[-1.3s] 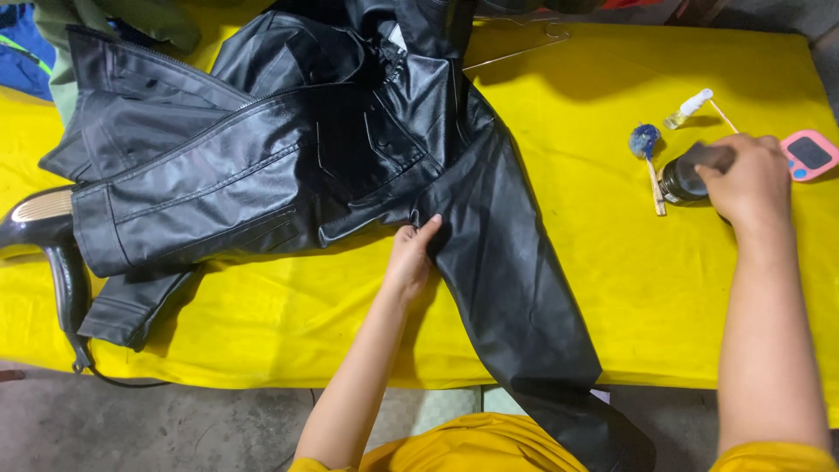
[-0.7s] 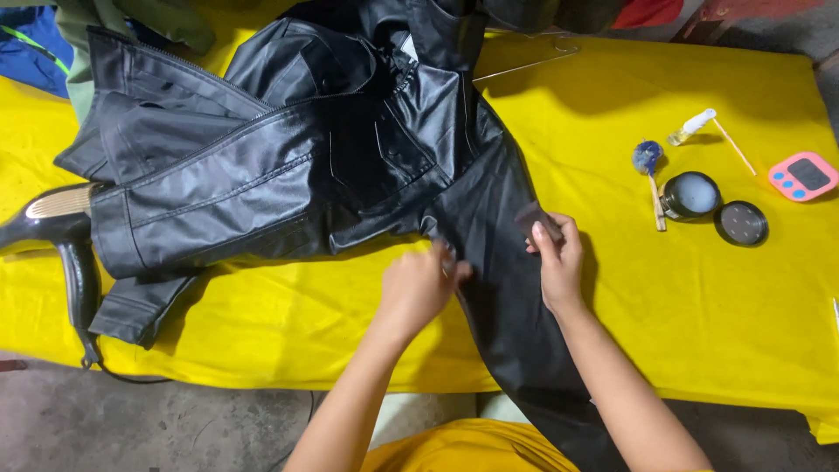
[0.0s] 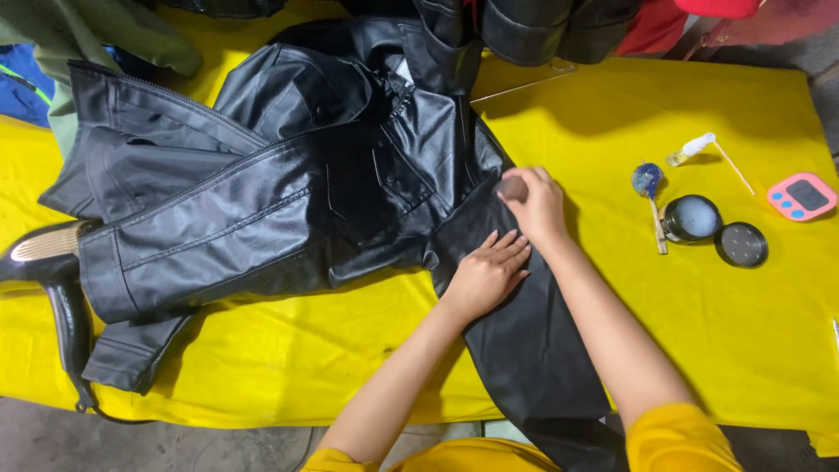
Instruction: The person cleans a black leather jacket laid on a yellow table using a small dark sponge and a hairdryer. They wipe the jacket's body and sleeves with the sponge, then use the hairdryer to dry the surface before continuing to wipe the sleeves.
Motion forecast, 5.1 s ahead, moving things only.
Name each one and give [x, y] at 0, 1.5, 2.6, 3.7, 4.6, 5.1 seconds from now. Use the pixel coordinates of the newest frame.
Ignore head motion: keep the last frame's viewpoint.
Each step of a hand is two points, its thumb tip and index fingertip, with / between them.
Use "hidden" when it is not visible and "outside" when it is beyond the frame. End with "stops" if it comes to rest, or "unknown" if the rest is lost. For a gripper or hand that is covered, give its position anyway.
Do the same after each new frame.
small dark sponge: [511, 189] [525, 231] [491, 196] [747, 215] [681, 192] [473, 223]
left hand: [529, 271]/[532, 249] [537, 284]/[533, 270] [533, 322]/[538, 278] [538, 320]/[547, 279] [519, 446]/[576, 389] [553, 448]/[585, 390]
right hand: [499, 199]/[505, 177] [516, 241]/[523, 221] [482, 203]/[487, 189] [733, 217]/[758, 209] [670, 194]/[686, 181] [465, 219]/[471, 213]

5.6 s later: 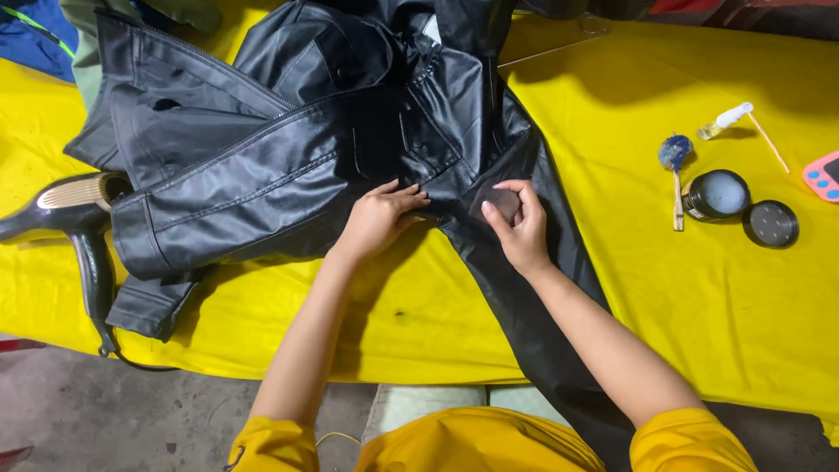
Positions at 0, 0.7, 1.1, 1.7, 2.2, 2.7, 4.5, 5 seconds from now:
small dark sponge: [497, 203] [465, 239] [468, 222] [461, 214] [456, 225] [458, 224] [465, 208] [462, 204]
right hand: [480, 205]/[494, 190] [450, 248]/[449, 235] [451, 231]/[449, 219] [443, 221]/[446, 210] [442, 234]/[447, 219] [440, 229]/[447, 217] [446, 218]/[451, 204] [443, 214]/[448, 200]

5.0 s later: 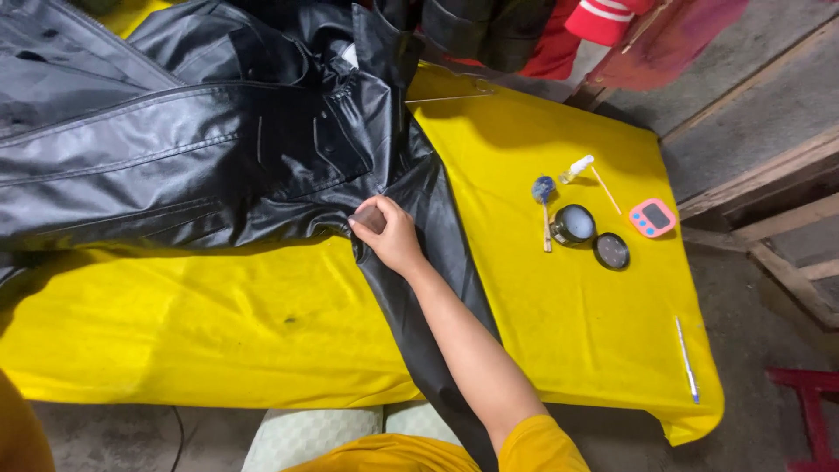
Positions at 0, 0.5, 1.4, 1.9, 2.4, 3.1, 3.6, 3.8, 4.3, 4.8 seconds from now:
small dark sponge: [370, 219] [371, 223] [373, 222] [373, 221] [364, 238] [348, 220] [340, 245] [321, 242] [372, 257] [438, 300]
right hand: [350, 228]/[356, 214] [350, 231]/[356, 217] [355, 227]/[359, 218] [352, 226]/[357, 214] [354, 253]/[350, 235] [347, 235]/[338, 219] [350, 260]/[344, 242] [327, 232]/[325, 226] [363, 269]/[366, 249] [422, 305]/[433, 284]

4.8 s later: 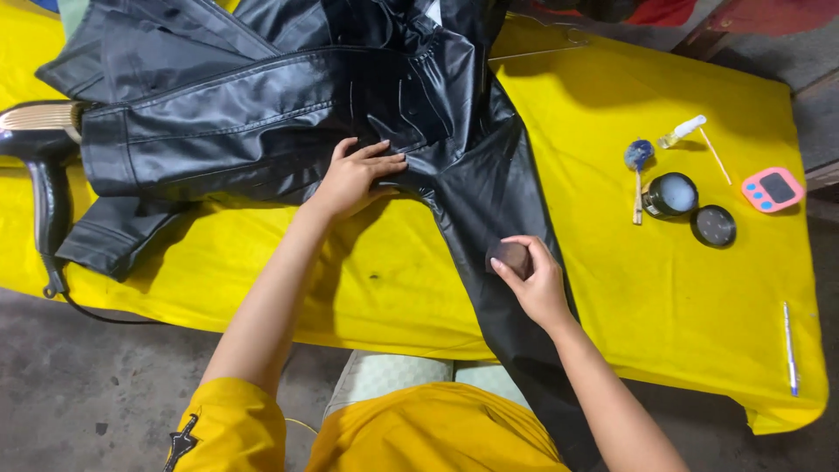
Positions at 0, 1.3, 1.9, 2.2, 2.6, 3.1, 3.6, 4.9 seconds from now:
small dark sponge: [509, 258] [462, 176] [504, 161] [529, 191] [704, 196] [679, 202] [690, 201] [513, 165]
left hand: [394, 191]/[405, 166] [461, 235]/[417, 177] [461, 237]/[419, 178] [450, 193]/[428, 152] [444, 132]/[431, 98] [444, 134]/[431, 98] [443, 134]/[429, 101] [460, 135]/[464, 108]
right hand: [493, 262]/[505, 243] [452, 189]/[453, 172] [493, 172]/[506, 140] [532, 200]/[536, 169] [702, 203]/[725, 194] [682, 209]/[680, 197] [689, 207]/[688, 194] [507, 162]/[519, 150]

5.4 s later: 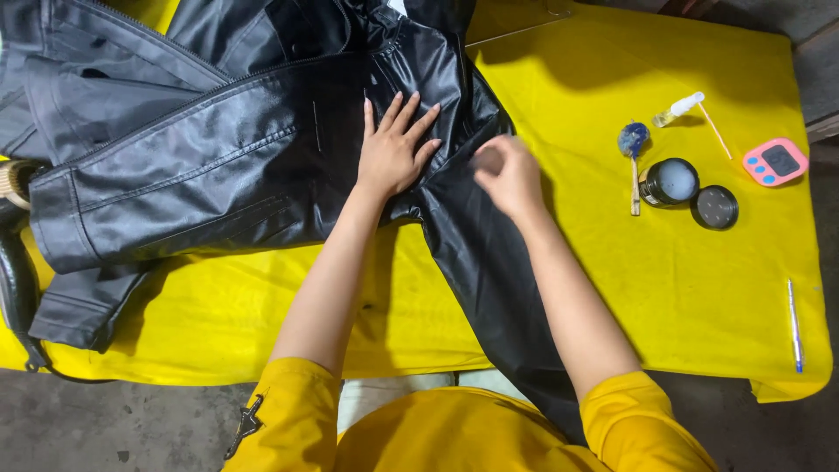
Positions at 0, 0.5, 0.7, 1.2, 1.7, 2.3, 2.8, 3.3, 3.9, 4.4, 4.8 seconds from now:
small dark sponge: [488, 160] [461, 182] [485, 154] [486, 151] [461, 186] [547, 239] [489, 197] [465, 187] [450, 186] [455, 217] [466, 197]
left hand: [441, 140]/[440, 106] [440, 141]/[440, 107] [439, 140]/[439, 106] [439, 142]/[439, 107] [440, 139]/[441, 106] [357, 160]/[366, 164] [438, 234]/[402, 214] [437, 257]/[402, 184] stops
right hand: [477, 170]/[480, 150] [454, 199]/[450, 173] [475, 163]/[482, 145] [471, 165]/[476, 147] [455, 205]/[447, 179] [529, 251]/[541, 220] [471, 207]/[481, 179] [453, 204]/[452, 176] [437, 203]/[437, 177] [445, 236]/[441, 212] [451, 215]/[451, 193]

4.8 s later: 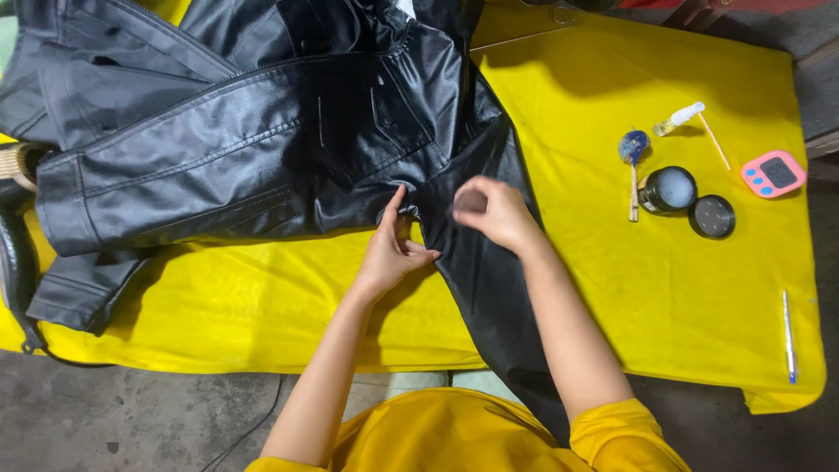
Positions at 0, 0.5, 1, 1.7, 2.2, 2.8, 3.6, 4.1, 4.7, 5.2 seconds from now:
small dark sponge: [469, 202] [448, 218] [456, 195] [451, 234] [470, 234] [477, 217] [460, 217] [460, 226] [468, 189] [453, 220]
left hand: [439, 258]/[407, 187] [439, 259]/[406, 188] [438, 259]/[407, 189] [421, 228]/[406, 190] [422, 226]/[404, 190] [456, 253]/[430, 195] stops
right hand: [454, 219]/[455, 198] [437, 235]/[433, 209] [448, 210]/[449, 186] [438, 251]/[433, 226] [463, 248]/[458, 227] [469, 232]/[465, 208] [455, 232]/[443, 209] [460, 242]/[445, 219] [466, 203]/[461, 176] [454, 236]/[440, 211]

